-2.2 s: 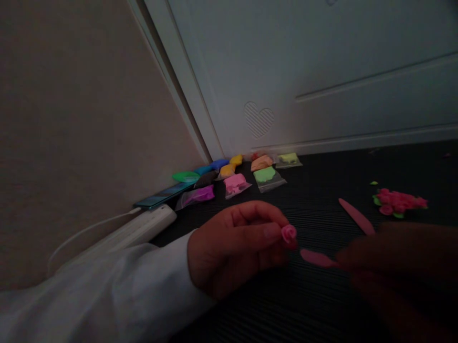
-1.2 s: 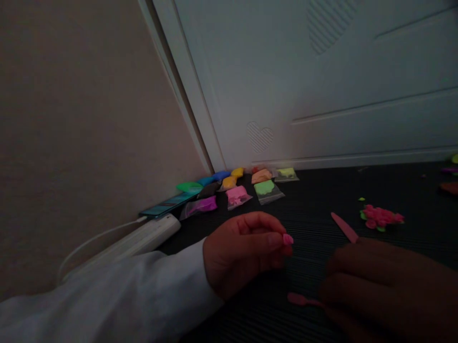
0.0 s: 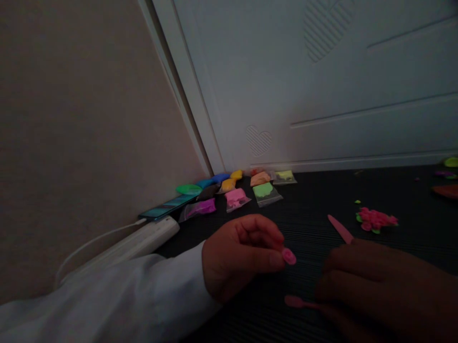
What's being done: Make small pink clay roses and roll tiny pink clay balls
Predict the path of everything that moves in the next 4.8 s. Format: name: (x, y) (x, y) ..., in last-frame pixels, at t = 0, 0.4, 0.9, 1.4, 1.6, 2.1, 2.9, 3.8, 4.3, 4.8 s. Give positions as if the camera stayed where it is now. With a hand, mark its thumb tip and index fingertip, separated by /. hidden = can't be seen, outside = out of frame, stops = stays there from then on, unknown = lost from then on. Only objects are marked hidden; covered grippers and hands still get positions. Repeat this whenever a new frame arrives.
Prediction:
small pink clay rose: (289, 256) (284, 241) (287, 247) (285, 244) (287, 249) (288, 247) (312, 302) (316, 290) (314, 292) (308, 282)
left hand: (286, 266)/(279, 243) (280, 239)/(284, 227) (286, 252)/(284, 230) (283, 243)/(284, 224) (288, 256)/(285, 223) (284, 246)/(287, 228) (307, 299)/(311, 238) (312, 304)/(299, 283) (312, 301)/(306, 288) (315, 283)/(304, 282)
right hand: (336, 291)/(332, 311) (335, 289)/(329, 308) (340, 294)/(334, 312) (338, 291)/(331, 311) (336, 292)/(331, 312) (336, 286)/(328, 306) (314, 323)/(311, 293) (313, 300)/(319, 282) (310, 294)/(309, 277) (322, 287)/(307, 278)

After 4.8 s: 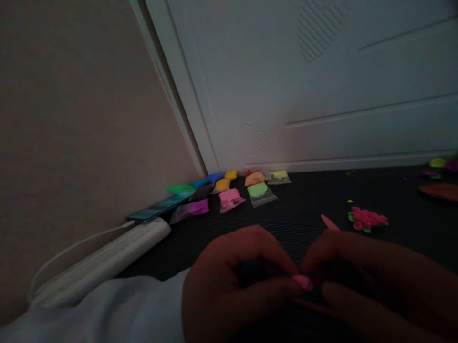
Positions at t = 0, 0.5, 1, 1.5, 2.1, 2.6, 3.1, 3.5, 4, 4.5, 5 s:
small pink clay rose: (303, 283) (300, 275) (301, 274) (304, 277) (335, 195) (443, 202) (445, 206) (439, 199) (433, 187) outside (456, 172)
pink clay rose bouquet with green leaves: (366, 219) (366, 219) (366, 219) (366, 219) (366, 219) (366, 219) (377, 213) (377, 212) (413, 240) (414, 243) (421, 238)
left hand: (309, 284)/(299, 283) (303, 275)/(300, 283) (299, 275)/(301, 284) (298, 277)/(306, 285) (298, 265)/(300, 265) (352, 207)/(347, 191) (379, 209)/(369, 193) (378, 218)/(379, 181) (395, 221)/(387, 193) (423, 268)/outside (429, 258)/outside
right hand: (317, 287)/(302, 279) (325, 283)/(305, 267) (317, 275)/(313, 260) (313, 286)/(310, 279) (332, 209)/(335, 198) (438, 213)/(441, 207) (437, 212)/(432, 208) (433, 204)/(427, 204) (434, 185)/(420, 187) outside/(439, 168) (455, 172)/(438, 176)

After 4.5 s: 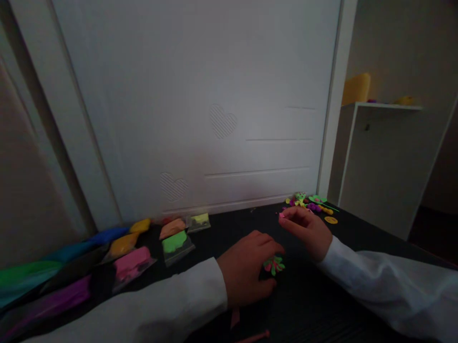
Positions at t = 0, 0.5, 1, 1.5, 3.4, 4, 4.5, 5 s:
small pink clay rose: (282, 216) (281, 219) (282, 215) (275, 245) hidden hidden hidden hidden
pink clay rose bouquet with green leaves: (273, 265) (276, 260) (269, 249) (232, 317) (209, 333) (205, 326) (214, 338) (211, 334)
left hand: (274, 283)/(288, 257) (276, 275)/(288, 257) (274, 256)/(278, 241) (229, 320)/(240, 289) (199, 338)/(207, 300) (200, 329)/(207, 293) (194, 331)/(207, 299) outside/(214, 303)
right hand: (281, 216)/(278, 216) (280, 220)/(277, 221) (281, 217)/(277, 216) (272, 252)/(273, 248) unknown

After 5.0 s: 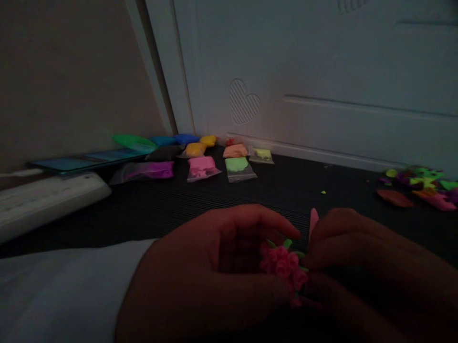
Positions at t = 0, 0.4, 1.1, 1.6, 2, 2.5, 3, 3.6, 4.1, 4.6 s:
small pink clay rose: hidden hidden hidden hidden (298, 280) (307, 247) (304, 238) (320, 248) (322, 263) (316, 255)
pink clay rose bouquet with green leaves: (284, 269) (282, 261) (285, 264) (272, 244) (271, 245) (271, 244) (271, 245) (275, 249) (280, 257) (280, 236)
pink plastic clay knife: (313, 223) (313, 223) (313, 223) (313, 223) (313, 223) (295, 238) (291, 237) stops
left hand: (293, 295)/(299, 243) (293, 292)/(301, 233) (297, 297)/(304, 231) (284, 268)/(285, 205) (283, 269)/(285, 206) (284, 274)/(286, 213) (286, 271)/(287, 215) (288, 278)/(290, 218) (295, 287)/(295, 218) (292, 259)/(287, 204)
right hand: (317, 283)/(311, 279) (310, 280)/(306, 278) (315, 288)/(308, 287) (305, 268)/(290, 265) (304, 262)/(293, 260) (309, 256)/(293, 243) (309, 252)/(297, 238) (314, 260)/(313, 251) (319, 273)/(322, 269) (316, 265)/(318, 257)

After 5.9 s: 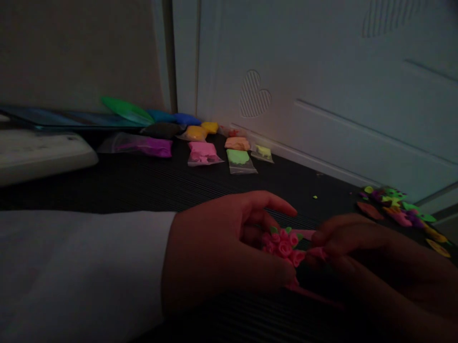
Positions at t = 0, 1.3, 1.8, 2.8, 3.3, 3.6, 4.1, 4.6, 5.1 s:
small pink clay rose: (317, 253) (309, 261) (307, 256) (308, 255) (308, 251) (307, 248) (307, 249) (313, 250) (310, 247)
pink clay rose bouquet with green leaves: (283, 248) (287, 256) (288, 252) (289, 246) (289, 245) stops
left hand: (301, 278)/(296, 217) (308, 288)/(302, 223) (316, 281)/(303, 221) (304, 256)/(303, 218) (302, 257)/(304, 218) (301, 251)/(308, 210) (304, 253)/(300, 215) (307, 253)/(306, 217) (311, 257)/(305, 220)
right hand: (327, 257)/(330, 258) (319, 270)/(319, 269) (315, 261)/(314, 257) (310, 266)/(304, 256) (311, 267)/(306, 255) (305, 261)/(300, 255) (307, 253)/(305, 241) (312, 253)/(309, 247) (310, 253)/(307, 248)

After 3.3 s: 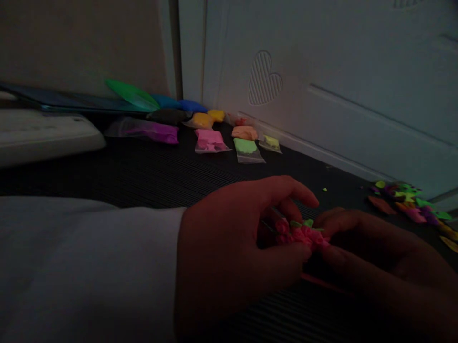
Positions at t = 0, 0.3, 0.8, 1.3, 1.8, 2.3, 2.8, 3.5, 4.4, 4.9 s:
left hand: (315, 246)/(318, 207) (316, 241)/(324, 200) (318, 242)/(314, 205) (321, 243)/(320, 206) (327, 247)/(319, 209) (323, 244)/(321, 209) (322, 241)/(319, 204) (323, 247)/(315, 201) (323, 248)/(320, 205) (328, 250)/(323, 202)
right hand: (326, 257)/(319, 245) (319, 251)/(312, 245) (321, 243)/(318, 231) (326, 243)/(322, 238) (323, 243)/(319, 239) (320, 237)/(317, 233) (320, 240)/(318, 233) (324, 249)/(320, 236) (320, 254)/(321, 245) (328, 254)/(326, 246)

